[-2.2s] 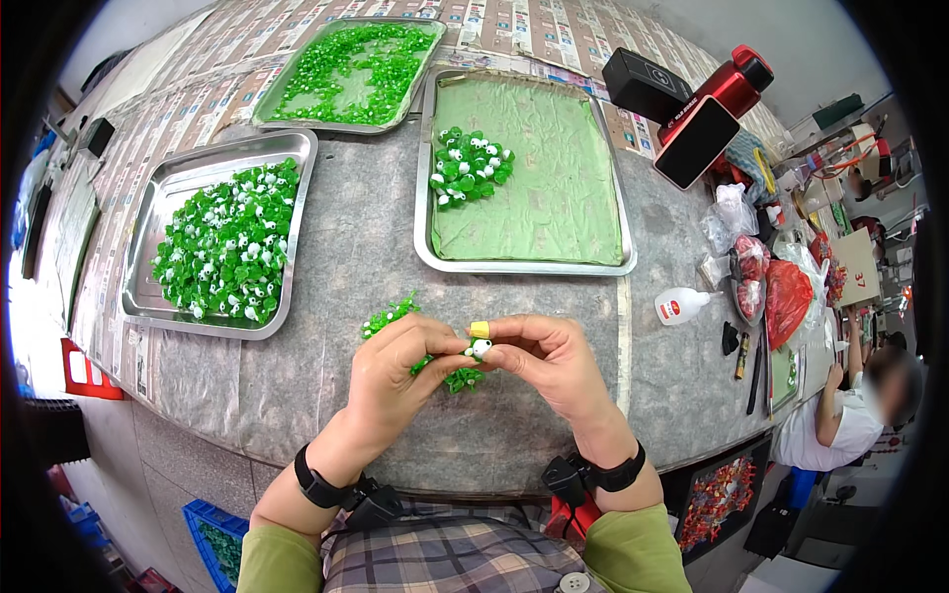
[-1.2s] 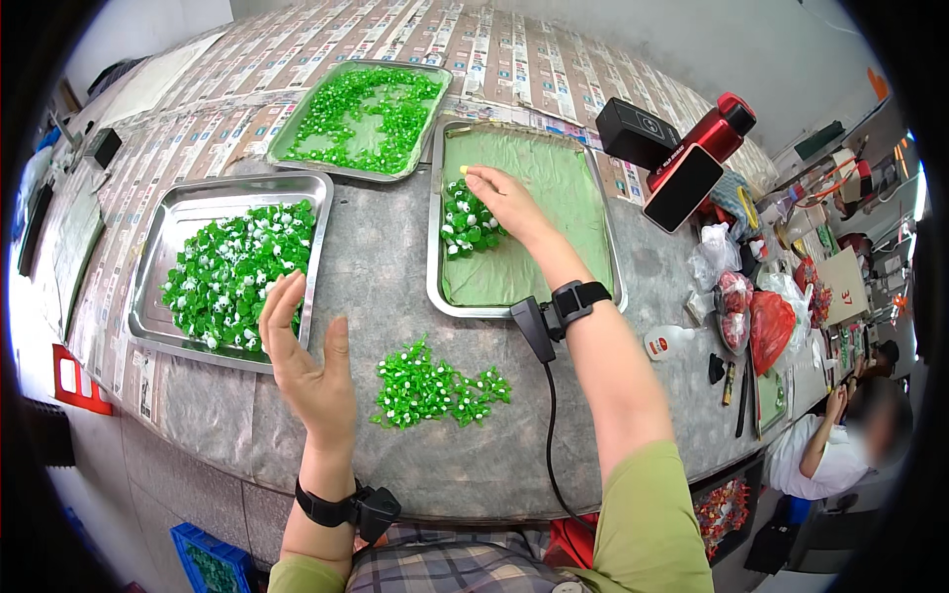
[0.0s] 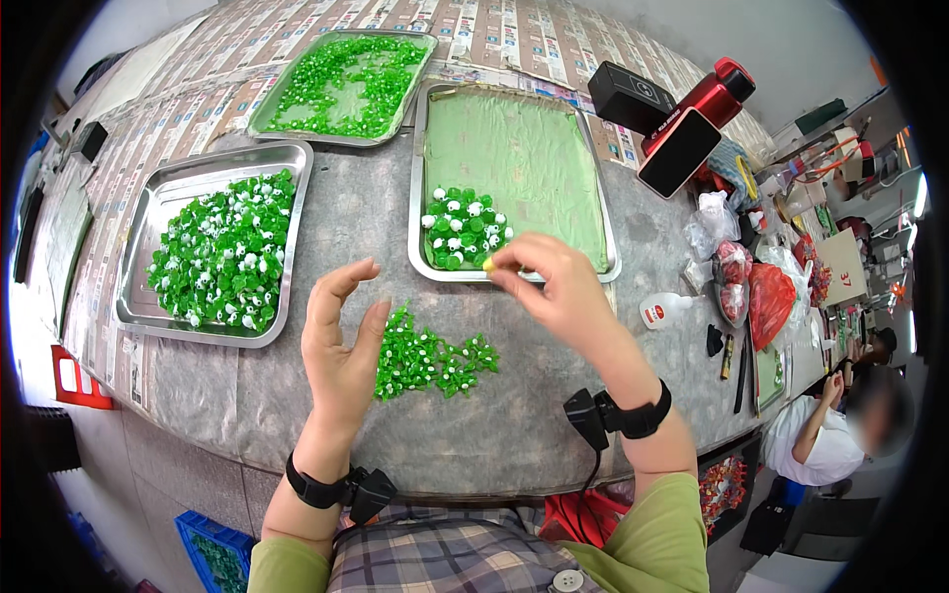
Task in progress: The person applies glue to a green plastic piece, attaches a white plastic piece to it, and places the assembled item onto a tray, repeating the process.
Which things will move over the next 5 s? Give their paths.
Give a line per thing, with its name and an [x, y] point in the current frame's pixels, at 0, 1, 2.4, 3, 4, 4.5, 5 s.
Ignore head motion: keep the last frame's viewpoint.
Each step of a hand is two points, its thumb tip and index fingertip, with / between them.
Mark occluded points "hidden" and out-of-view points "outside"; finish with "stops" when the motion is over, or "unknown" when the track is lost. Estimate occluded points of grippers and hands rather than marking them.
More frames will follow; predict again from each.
white glue bottle: [663, 310] [663, 310] [573, 354] [559, 353] [567, 352] [650, 288] [657, 313]
green plastic sprig: hidden [461, 349] [450, 344] [451, 343] [444, 339] [436, 334] [439, 327]
left hand: [385, 305]/[370, 270] [455, 355]/[459, 339] [434, 340]/[439, 337] [433, 338]/[439, 337] [430, 336]/[432, 322] [426, 333]/[428, 319] [424, 327]/[428, 318]
right hand: [499, 276]/[499, 256] [559, 348]/[560, 331] [544, 390]/[596, 326] [528, 385]/[579, 328] [544, 378]/[586, 330] [651, 308]/[661, 278] [684, 307]/[706, 292]

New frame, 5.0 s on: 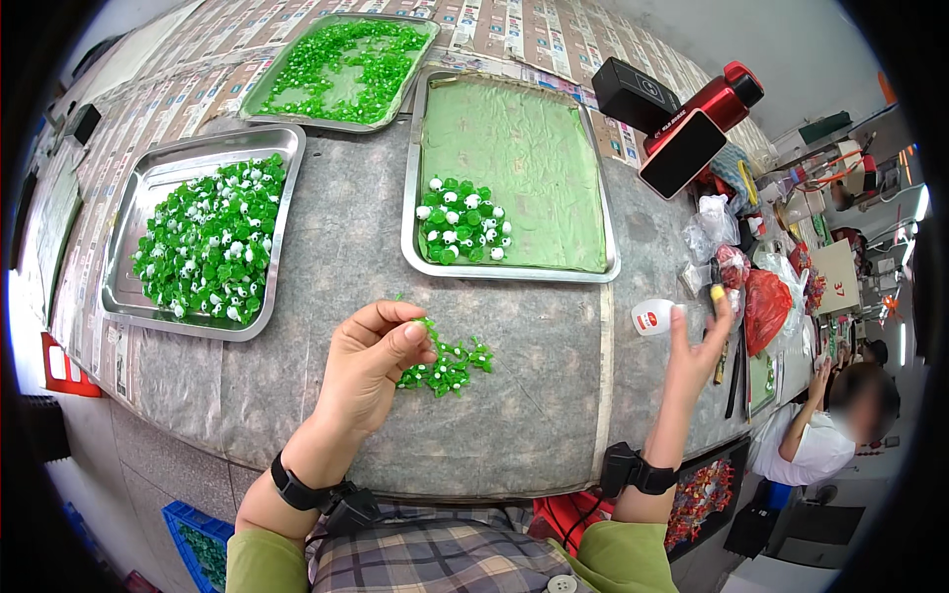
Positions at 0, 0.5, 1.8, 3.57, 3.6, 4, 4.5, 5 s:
green plastic sprig: [427, 326] [420, 326] [440, 345] hidden hidden hidden hidden hidden
white and green panda piece: hidden [499, 223] [458, 349] hidden hidden [289, 274] stops
green plastic sprig: hidden hidden hidden [479, 362] [481, 362] [457, 349] [429, 334] [450, 346]
left hand: [412, 326]/[415, 316] [407, 323]/[410, 313] [423, 339]/[430, 328] [333, 288]/[303, 250] [347, 293]/[321, 254] [441, 349]/[450, 334] [427, 340]/[436, 327] [434, 345]/[439, 332]
right hand: [682, 310]/[705, 295] [512, 229]/[510, 218] [472, 360]/[465, 331] [484, 345]/[495, 336] [485, 343]/[497, 333] [490, 336]/[492, 327] [706, 332]/[712, 316] [647, 314]/[661, 296]

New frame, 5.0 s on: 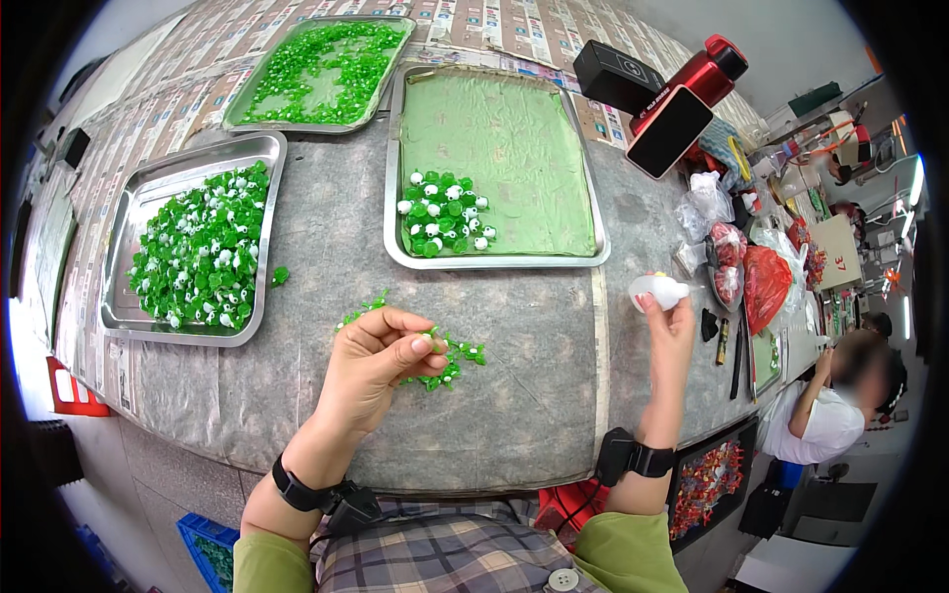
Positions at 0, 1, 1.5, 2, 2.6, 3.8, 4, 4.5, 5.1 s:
white glue bottle: [657, 292] [550, 348] [555, 339] [556, 348] [658, 277] [651, 299] stops
green plastic sprig: [437, 338] [432, 332] [432, 329] [423, 331] [417, 322] [430, 335] stops
white and green panda piece: hidden hidden hidden hidden hidden [480, 291] [458, 322] [452, 336] [447, 333]
left hand: [421, 337]/[426, 324] [414, 331]/[420, 326] [409, 331]/[417, 332] [408, 330]/[414, 318] [403, 326]/[407, 315] [414, 331]/[418, 325] [420, 332]/[429, 321] [413, 330]/[422, 320] [422, 337]/[423, 326]
right hand: [642, 296]/[656, 277] [512, 378]/[568, 326] [531, 363]/[577, 316] [527, 372]/[576, 325] [652, 284]/[663, 262] [490, 300]/[480, 271] [463, 336]/[455, 306] stops

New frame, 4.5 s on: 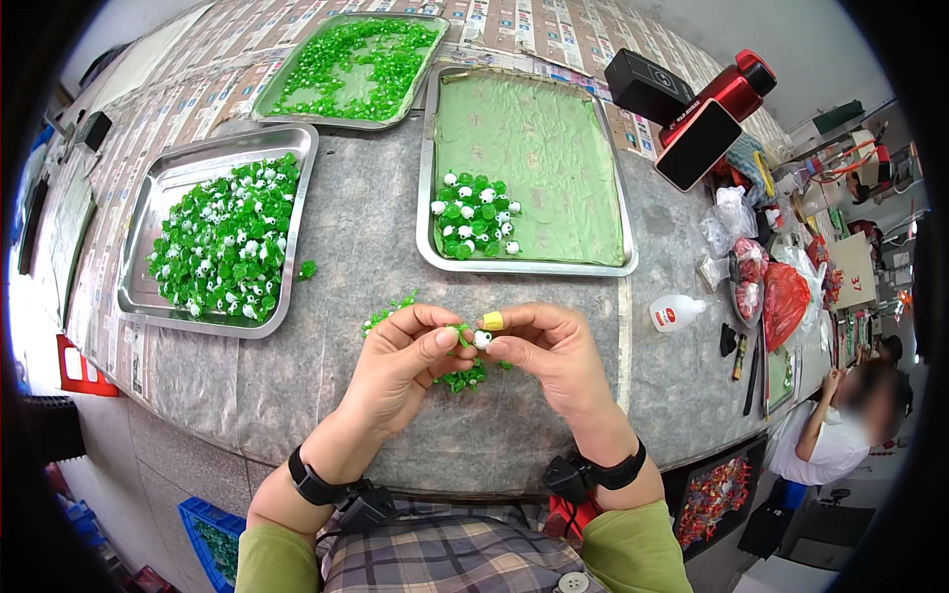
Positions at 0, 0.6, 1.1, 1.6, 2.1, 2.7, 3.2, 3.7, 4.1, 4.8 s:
green plastic sprig: hidden hidden hidden hidden hidden hidden hidden [487, 328] [485, 333] [455, 326]
left hand: [446, 331]/[454, 322] [454, 339]/[455, 328] [466, 357]/[463, 347] [440, 343]/[433, 328] [309, 285]/[306, 262] [276, 246]/[280, 208] [229, 229]/[232, 202] [390, 298]/[401, 273] [467, 335]/[476, 319] [438, 326]/[448, 312]
right hand: [496, 347]/[489, 319] [494, 346]/[490, 317] [499, 351]/[483, 329] [507, 339]/[496, 298] [525, 329]/[514, 292] [518, 338]/[508, 304] [518, 327]/[520, 311] [492, 334]/[494, 322] [511, 338]/[515, 320] [671, 305]/[678, 286]

